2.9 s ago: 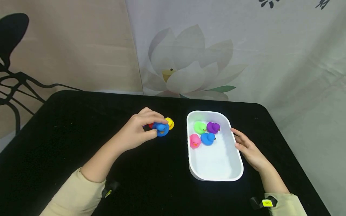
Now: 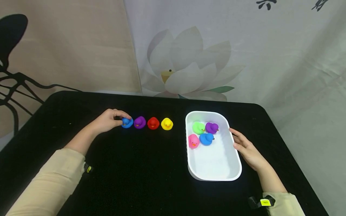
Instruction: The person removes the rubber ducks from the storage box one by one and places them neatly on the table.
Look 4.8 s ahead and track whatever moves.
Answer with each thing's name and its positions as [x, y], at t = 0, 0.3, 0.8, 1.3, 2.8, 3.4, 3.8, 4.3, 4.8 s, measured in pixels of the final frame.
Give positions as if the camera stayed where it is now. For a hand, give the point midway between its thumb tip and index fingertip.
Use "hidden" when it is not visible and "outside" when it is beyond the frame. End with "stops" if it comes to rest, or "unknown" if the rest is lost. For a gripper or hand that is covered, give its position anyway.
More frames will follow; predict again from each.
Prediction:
left hand: [124, 120] [124, 120] [125, 114] [140, 112] [192, 140] stops

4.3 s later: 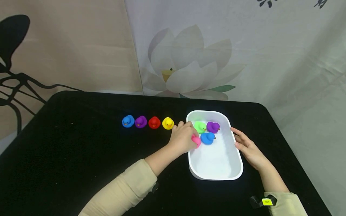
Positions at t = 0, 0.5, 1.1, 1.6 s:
pink rubber duck: [196, 141] [197, 142] [199, 137] [197, 132]
left hand: [194, 141] [196, 140] [198, 137] [196, 132]

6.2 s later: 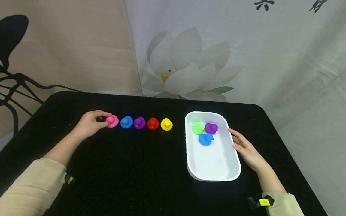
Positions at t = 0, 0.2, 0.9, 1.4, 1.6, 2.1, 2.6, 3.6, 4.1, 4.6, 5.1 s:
left hand: [107, 119] [108, 119] [111, 113] [136, 112] [149, 116] [183, 131] [203, 138] [210, 135] [210, 137] [209, 138] [211, 136]

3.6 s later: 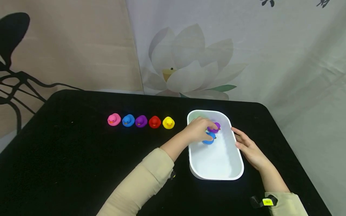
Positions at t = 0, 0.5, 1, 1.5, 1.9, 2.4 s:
blue rubber duck: [209, 138] [209, 138] [210, 138] [211, 136] [212, 132] [210, 129]

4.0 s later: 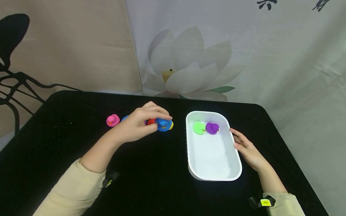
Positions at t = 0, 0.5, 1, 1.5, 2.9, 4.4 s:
blue rubber duck: hidden [143, 119] [127, 117] [110, 116] [96, 116] [99, 121]

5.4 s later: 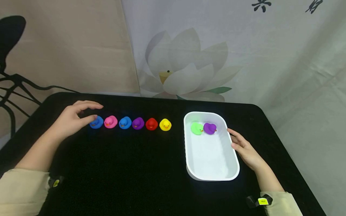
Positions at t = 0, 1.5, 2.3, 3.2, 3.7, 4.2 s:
left hand: [97, 111] [178, 126] [198, 128] stops

